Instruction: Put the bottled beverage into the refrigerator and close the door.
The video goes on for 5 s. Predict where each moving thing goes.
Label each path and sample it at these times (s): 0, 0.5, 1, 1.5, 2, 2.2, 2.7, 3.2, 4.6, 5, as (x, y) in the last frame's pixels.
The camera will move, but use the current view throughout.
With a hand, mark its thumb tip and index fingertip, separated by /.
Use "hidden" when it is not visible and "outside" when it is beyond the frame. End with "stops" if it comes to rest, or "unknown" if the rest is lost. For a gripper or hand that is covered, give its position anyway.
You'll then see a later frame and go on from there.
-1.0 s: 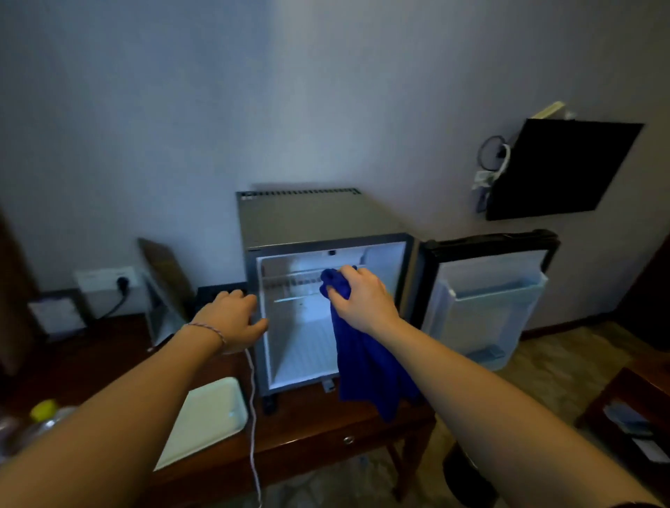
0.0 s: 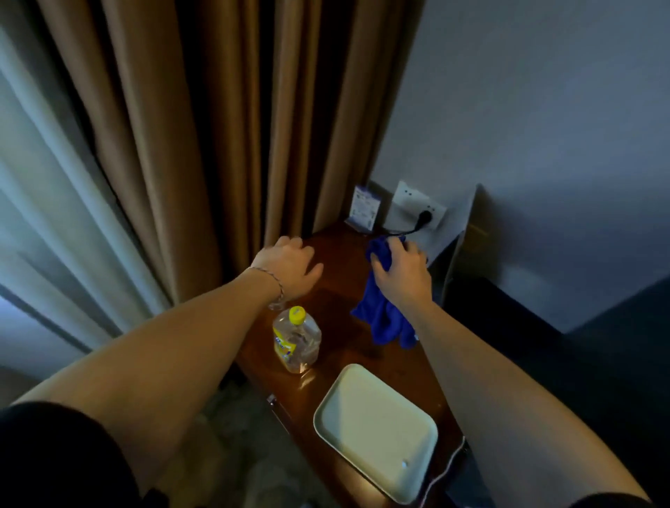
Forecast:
blue cloth: (383, 299) (334, 299) (343, 297) stops
yellow-capped beverage bottle: (296, 340) (296, 340) (296, 340) (284, 341) (314, 448) outside outside outside outside outside
small clear water bottle with white cap: (277, 304) (276, 295) (275, 286) (256, 307) (272, 420) outside outside outside hidden outside
left hand: (323, 262)/(308, 258) (302, 266)/(300, 253) (282, 273)/(281, 265) (276, 284)/(277, 278) (305, 371)/(306, 360) (388, 475)/(383, 454) outside outside outside outside
right hand: (372, 256)/(385, 247) (334, 293)/(339, 285) (308, 282)/(317, 276) (284, 326)/(292, 321) (327, 434)/(342, 426) outside outside outside outside unknown

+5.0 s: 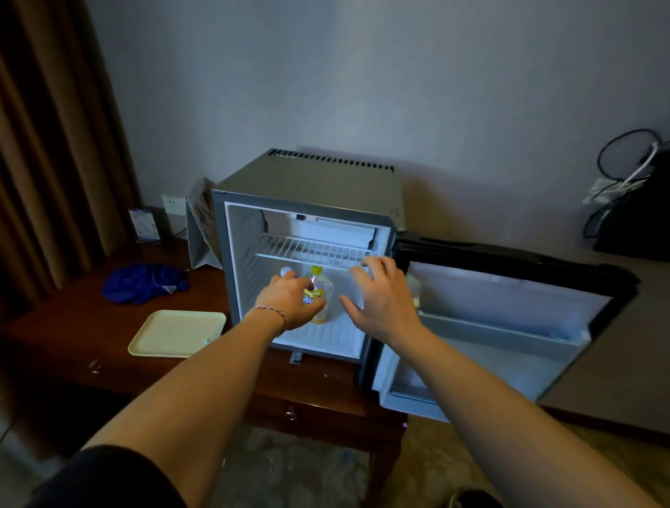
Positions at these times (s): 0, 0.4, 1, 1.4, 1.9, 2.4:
mini refrigerator door: (492, 335) (483, 336) (443, 405) (315, 376) (305, 302) (322, 292)
left hand: (324, 299)/(312, 287) (330, 306)/(313, 289) (281, 303)/(268, 291) (199, 281)/(195, 288) (140, 259)/(143, 268) (185, 246)/(180, 252)
right hand: (345, 299)/(359, 279) (424, 270)/(465, 244) (380, 305)/(422, 286) (279, 274)/(311, 261) (205, 250)/(240, 216) (226, 246)/(256, 208)

